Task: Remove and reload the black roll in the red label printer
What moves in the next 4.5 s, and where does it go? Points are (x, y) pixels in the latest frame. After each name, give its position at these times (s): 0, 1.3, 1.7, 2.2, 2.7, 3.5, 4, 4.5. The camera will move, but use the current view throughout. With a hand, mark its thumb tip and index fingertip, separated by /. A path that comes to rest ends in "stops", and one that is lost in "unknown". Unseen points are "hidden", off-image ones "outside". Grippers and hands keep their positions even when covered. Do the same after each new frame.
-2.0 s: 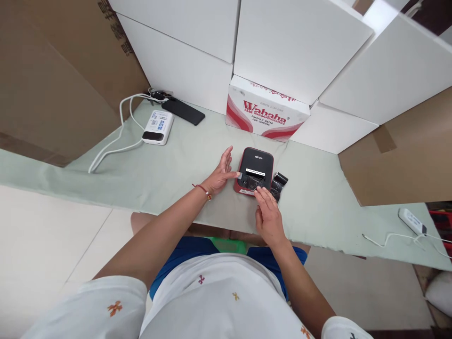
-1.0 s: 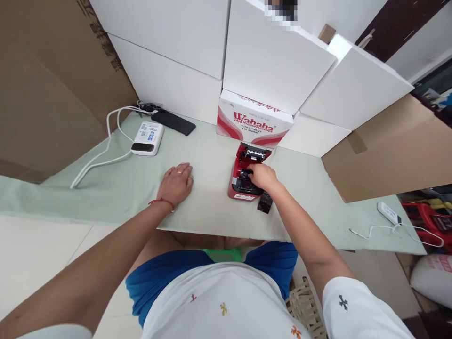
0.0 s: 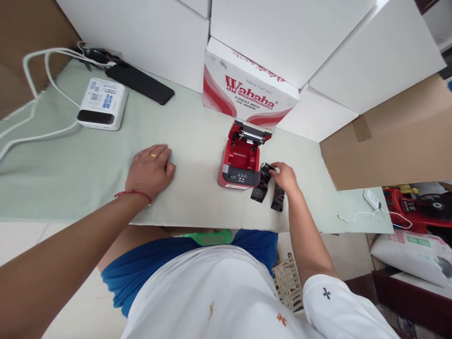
black roll with white core: (263, 180) (251, 166) (238, 161) stops
left hand: (170, 161)/(173, 151) (171, 165)/(175, 150) (171, 165)/(175, 150) (171, 164)/(175, 151) (168, 164)/(171, 151) (231, 165)/(242, 150) (230, 164)/(228, 143) (229, 162)/(222, 129)
right hand: (272, 171)/(271, 165) (256, 167)/(248, 157) (246, 159)/(240, 152) (243, 155)/(241, 148) (263, 138)/(264, 125) (263, 176)/(252, 157) (259, 182)/(247, 165) (243, 200)/(231, 181)

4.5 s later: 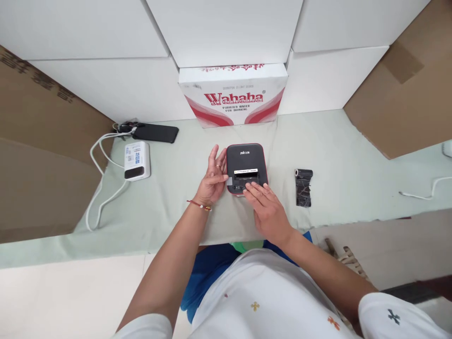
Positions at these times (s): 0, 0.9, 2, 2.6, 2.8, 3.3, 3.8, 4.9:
black roll with white core: (304, 186) (304, 186) (304, 186) (304, 182) (303, 179) (261, 175) (245, 168) (245, 170)
black roll with white core: (240, 169) (240, 169) (280, 194) (269, 207) stops
left hand: (230, 174)/(218, 144) (235, 180)/(229, 157) (234, 179)/(230, 157) (234, 179)/(230, 158) (233, 179)/(230, 158) (234, 180)/(230, 158) (234, 180)/(230, 158) (246, 204)/(255, 188)
right hand: (257, 206)/(238, 191) (251, 207)/(234, 196) (282, 185)/(281, 182) (309, 177)/(304, 168) (305, 176)/(302, 168) (262, 175)/(257, 168) (248, 160)/(246, 160) (252, 140)/(249, 129)

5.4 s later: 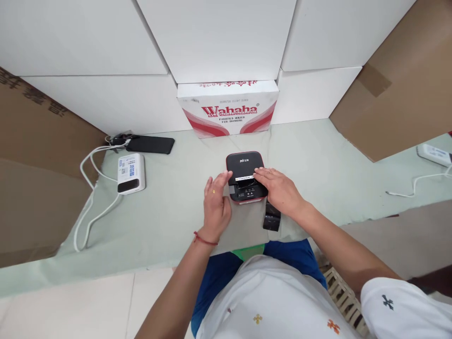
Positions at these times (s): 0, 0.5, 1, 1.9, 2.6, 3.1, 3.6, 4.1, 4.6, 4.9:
black roll with white core: hidden hidden hidden (240, 175) (267, 227) stops
black roll with white core: (272, 217) (272, 217) (272, 217) (272, 217) (273, 205) (255, 172) (250, 187) (242, 173) (237, 178) (237, 178)
left hand: (226, 195)/(230, 173) (226, 184)/(221, 168) (233, 185)/(214, 160) (191, 182)/(188, 172) (191, 184)/(189, 173) stops
right hand: (270, 186)/(250, 175) (268, 183)/(250, 173) (270, 209)/(250, 205) (249, 175)/(246, 171) (278, 190)/(275, 183) (262, 172)/(254, 166) (255, 182)/(248, 180) (248, 167)/(243, 163) (250, 149)/(246, 136) (250, 160)/(249, 155)

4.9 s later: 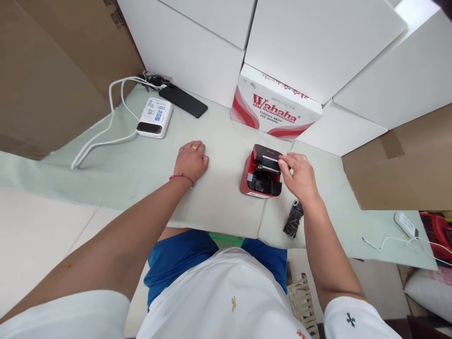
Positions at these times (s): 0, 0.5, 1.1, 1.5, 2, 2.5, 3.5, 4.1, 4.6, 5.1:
black roll with white core: (294, 218) (294, 218) (294, 218) (294, 218) (294, 218) (294, 218) (294, 218) (294, 218) (297, 213) (293, 240)
black roll with white core: (261, 173) (261, 173) (261, 173) (261, 173) (261, 173) (261, 173) (261, 170) (284, 208) (278, 210) (278, 210)
right hand: (279, 161)/(276, 156) (279, 182)/(269, 181) (275, 195)/(258, 180) (268, 200)/(253, 189) (256, 194)/(245, 178) (252, 191)/(244, 185) (264, 172)/(264, 166) (291, 200)/(291, 194) (300, 207)/(297, 202) (306, 209)/(302, 205)

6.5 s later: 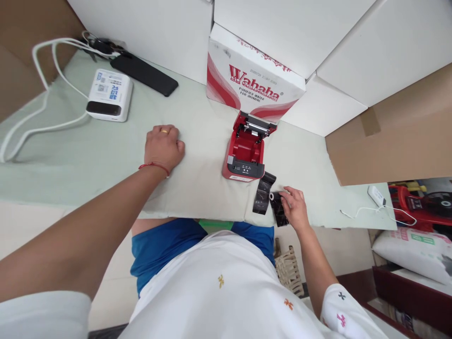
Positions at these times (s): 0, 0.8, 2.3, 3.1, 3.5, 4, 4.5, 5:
black roll with white core: (278, 205) (278, 202) (242, 151) stops
left hand: (182, 143)/(183, 132) (180, 142)/(182, 132) (236, 170)/(241, 156) (236, 177)/(243, 162) (231, 157)/(237, 147) (233, 155)/(222, 129) (230, 158)/(217, 131) (231, 158)/(220, 134)
right hand: (283, 199)/(277, 195) (283, 199)/(277, 192) (279, 133)/(285, 119) (259, 163)/(251, 158) (259, 163)/(251, 159) (253, 173)/(247, 165) (251, 187)/(243, 174) (251, 176)/(242, 174)

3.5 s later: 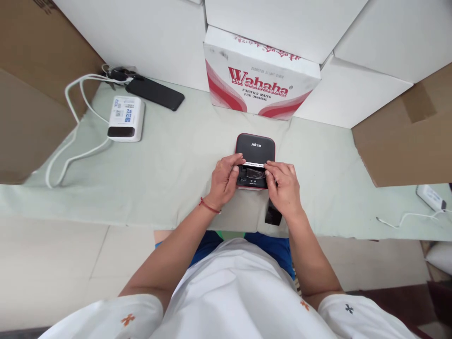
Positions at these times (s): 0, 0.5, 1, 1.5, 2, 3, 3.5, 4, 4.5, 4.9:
black roll with white core: (244, 164) (244, 164) (244, 164) (244, 164) (245, 164) (287, 218) (271, 240) stops
black roll with white core: (273, 214) (273, 214) (273, 214) (273, 214) (273, 214) (273, 214) (269, 205) (260, 171) (249, 160) (251, 161)
left hand: (236, 169)/(242, 156) (239, 165)/(227, 138) (237, 168)/(223, 139) (237, 168)/(227, 142) (239, 169)/(231, 146) stops
right hand: (268, 172)/(260, 167) (262, 184)/(254, 175) (261, 199)/(250, 185) (258, 188)/(249, 186) (255, 162)/(252, 156) (285, 188)/(282, 179) (280, 188)/(274, 179) (267, 167)/(260, 157) (257, 157)/(253, 150) (268, 134)/(264, 119)

